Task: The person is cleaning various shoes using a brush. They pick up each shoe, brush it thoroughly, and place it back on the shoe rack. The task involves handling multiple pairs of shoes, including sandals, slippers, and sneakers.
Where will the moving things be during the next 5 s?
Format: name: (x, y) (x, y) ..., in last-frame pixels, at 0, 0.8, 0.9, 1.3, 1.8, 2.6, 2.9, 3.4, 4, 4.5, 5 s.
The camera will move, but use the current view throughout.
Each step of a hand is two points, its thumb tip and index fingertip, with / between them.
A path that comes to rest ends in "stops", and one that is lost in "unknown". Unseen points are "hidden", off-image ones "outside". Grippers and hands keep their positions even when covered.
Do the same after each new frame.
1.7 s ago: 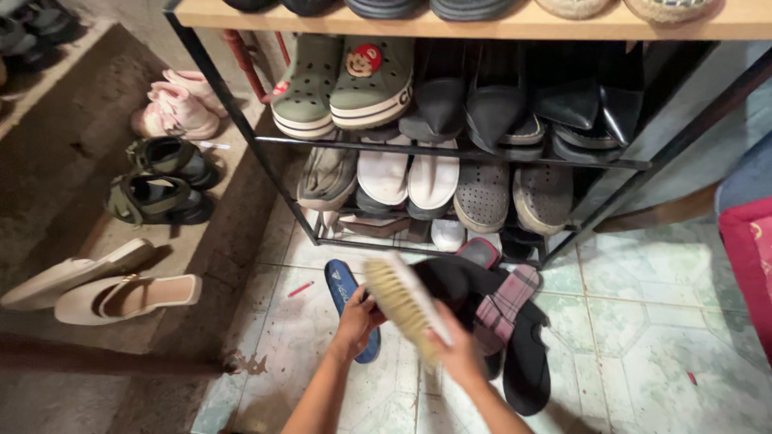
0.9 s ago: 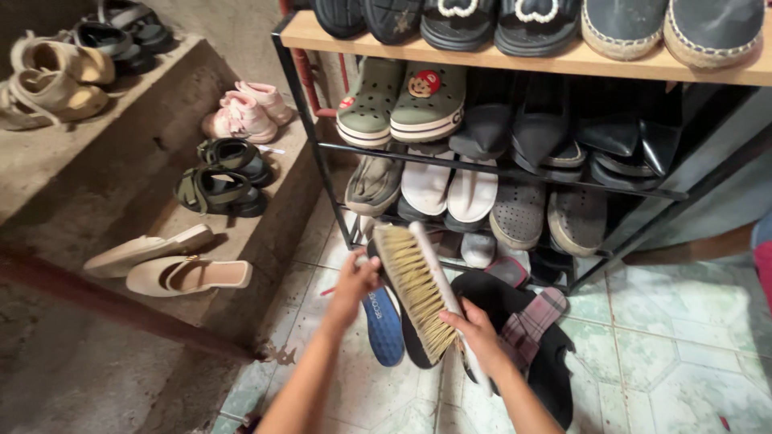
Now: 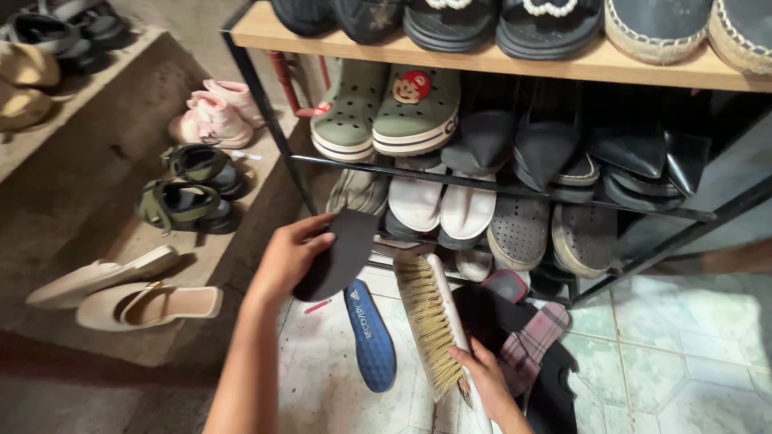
white hand brush with yellow bristles: (434, 323) (437, 326) (438, 325) (453, 325) (516, 328) (518, 335) (442, 335) (399, 345) (385, 340) (430, 330) (433, 326)
black insole: (338, 253) (363, 197) (363, 194) stops
black insole: (481, 309) (481, 309) (481, 309) (481, 309) (477, 301) (472, 313) (447, 299) (392, 301) (390, 302) (381, 332) (374, 352)
left hand: (332, 237)/(333, 217) (353, 171)/(346, 165) (353, 177)/(347, 169) (328, 204)/(324, 195) (465, 316)/(452, 285) (449, 316)/(456, 305) (405, 312)/(423, 311) (360, 306)/(384, 305) (355, 310)/(379, 308) (357, 291)/(394, 295) (363, 311)/(388, 298)
right hand: (453, 349)/(446, 338) (456, 347)/(450, 338) (455, 346)/(450, 338) (467, 348)/(464, 345) (522, 348)/(515, 350) (522, 361)/(519, 364) (457, 375)/(469, 356) (435, 382)/(445, 339) (423, 374)/(434, 332) (456, 365)/(470, 327) (459, 355)/(472, 317)

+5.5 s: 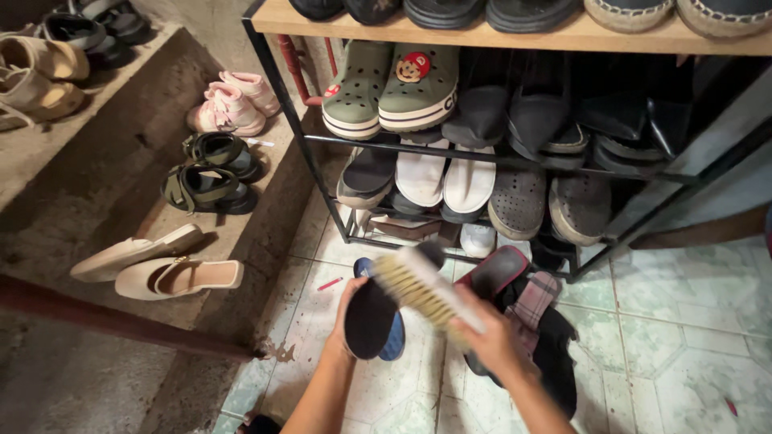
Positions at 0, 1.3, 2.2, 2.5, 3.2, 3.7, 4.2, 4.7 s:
white hand brush with yellow bristles: (425, 291) (440, 287) (432, 290) (440, 282) (443, 262) (448, 271) (446, 283) (474, 288)
black insole: (375, 309) (371, 304) (375, 301) (385, 287) (359, 208) (369, 170) (366, 171) (372, 165)
left hand: (362, 280)/(385, 267) (358, 281)/(383, 275) (359, 273)/(384, 271) (363, 251)/(399, 253) (338, 208)/(340, 196) (346, 138)/(345, 142) (348, 141)/(338, 142) (413, 208)/(414, 189)
right hand: (452, 319)/(459, 284) (459, 319)/(471, 284) (457, 318)/(466, 284) (460, 309)/(474, 276) (465, 294)/(482, 261) (466, 300)/(483, 272) (462, 308)/(475, 280) (486, 311)/(503, 294)

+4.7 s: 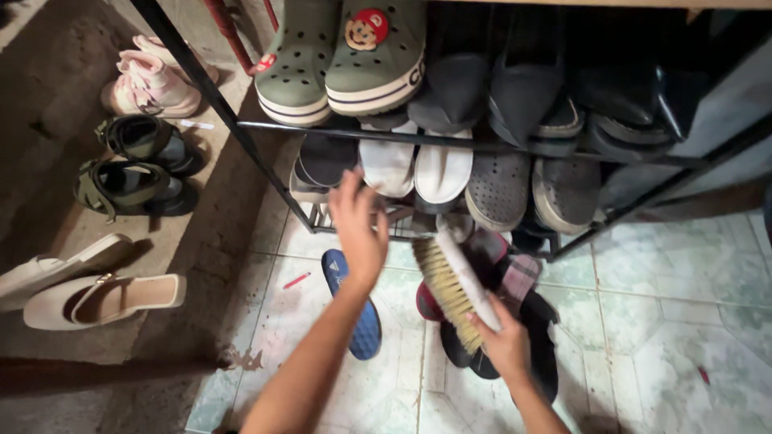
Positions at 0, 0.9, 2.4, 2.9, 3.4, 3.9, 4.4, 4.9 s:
white hand brush with yellow bristles: (455, 287) (484, 294) (342, 317) (444, 277) (396, 311) (363, 309) (345, 319) (463, 292)
maroon slipper: (476, 260) (436, 257) (365, 265) (328, 270) (344, 291) (352, 284) (377, 290) (329, 286)
left hand: (378, 209)/(377, 187) (404, 272)/(408, 265) (303, 296)/(302, 273) (277, 297)/(274, 275) (294, 297)/(291, 271) (303, 303)/(302, 271) (323, 307)/(324, 277) (262, 299)/(263, 272)
right hand: (469, 314)/(487, 292) (494, 315)/(502, 312) (390, 356)/(394, 311) (454, 316)/(479, 284) (432, 343)/(442, 305) (406, 351)/(412, 310) (397, 352)/(406, 310) (473, 320)/(494, 292)

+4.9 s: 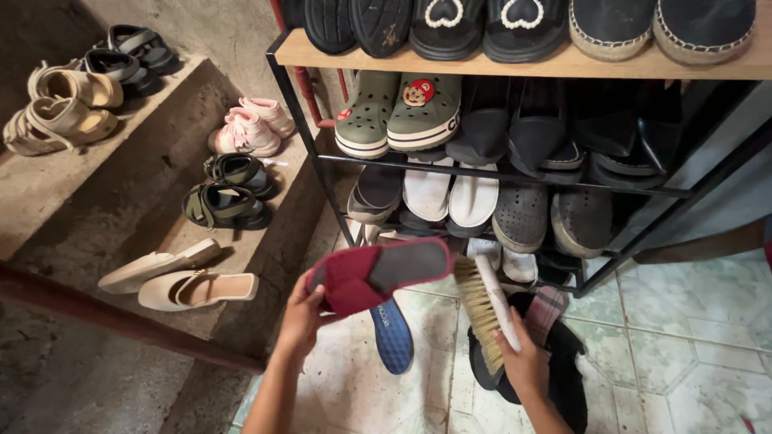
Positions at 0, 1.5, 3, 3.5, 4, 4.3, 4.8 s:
white hand brush with yellow bristles: (486, 307) (492, 301) (462, 309) (425, 304) (444, 304) (376, 347) (362, 350)
maroon slipper: (378, 274) (431, 191) (422, 195) stops
pink plaid slipper: (542, 317) (542, 317) (442, 321) (385, 304) (375, 312) (393, 302) (389, 296)
left hand: (323, 289)/(324, 269) (430, 217)/(416, 227) (433, 286)/(465, 289) (360, 290)/(394, 298) (356, 287)/(386, 305) (370, 288)/(396, 309) (368, 286)/(397, 316)
right hand: (494, 332)/(514, 309) (502, 329)/(520, 311) (487, 334)/(478, 329) (457, 334)/(467, 304) (464, 334)/(472, 302) (424, 364)/(419, 326) (419, 364)/(412, 324)

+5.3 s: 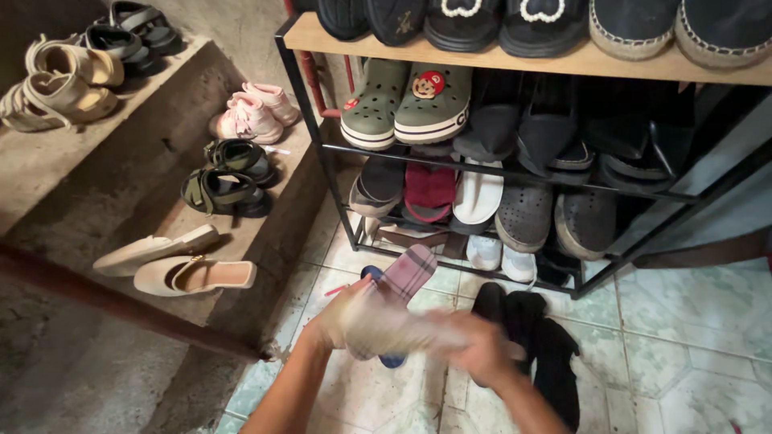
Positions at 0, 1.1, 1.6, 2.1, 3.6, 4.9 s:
white hand brush with yellow bristles: (392, 328) (484, 285) (491, 298) (495, 298) (468, 328) (409, 332)
pink plaid slipper: (396, 287) (389, 297) (455, 222) (501, 199) (483, 198) (483, 198)
blue insole: (374, 277) (374, 277) (374, 277) (374, 277) (374, 277) (376, 310)
left hand: (372, 277)/(398, 298) (371, 283)/(387, 296) (443, 208)/(441, 214) (480, 176)/(476, 161) (397, 338)/(368, 330) (357, 292)/(388, 311)
right hand: (437, 352)/(439, 319) (505, 315)/(521, 289) (504, 320)/(519, 300) (512, 327)/(527, 310) (478, 349)/(491, 336) (444, 362)/(447, 329)

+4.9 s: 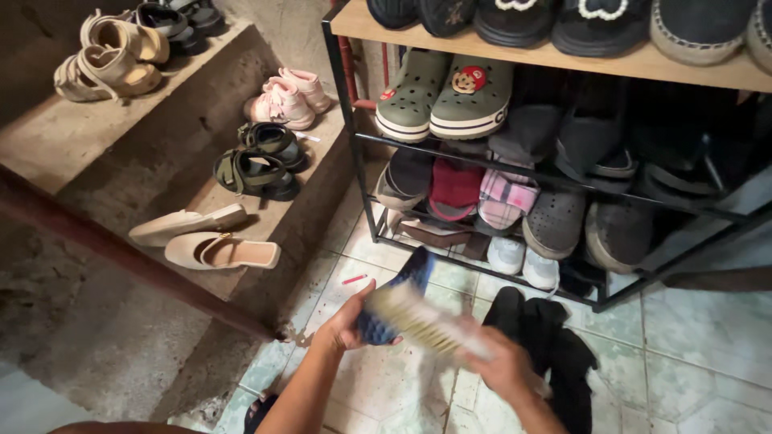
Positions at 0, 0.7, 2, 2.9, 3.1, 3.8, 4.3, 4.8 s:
white hand brush with yellow bristles: (425, 322) (421, 324) (450, 309) (432, 311) (425, 319) (499, 287) (506, 284) (493, 291)
blue insole: (396, 297) (412, 285) (381, 325) (382, 310) (396, 301) (400, 293) (407, 232) (418, 188)
left hand: (375, 279)/(405, 300) (378, 278)/(399, 299) (391, 282)/(413, 310) (391, 272)/(412, 304) (399, 267)/(419, 291) (413, 271)/(428, 280) (412, 220)/(413, 217) (419, 150)/(417, 145)
right hand: (458, 355)/(463, 322) (463, 350)/(467, 320) (483, 336)/(487, 297) (468, 341)/(474, 307) (468, 345)/(471, 311) (523, 320)/(538, 288) (526, 315)/(544, 286) (514, 317)/(529, 290)

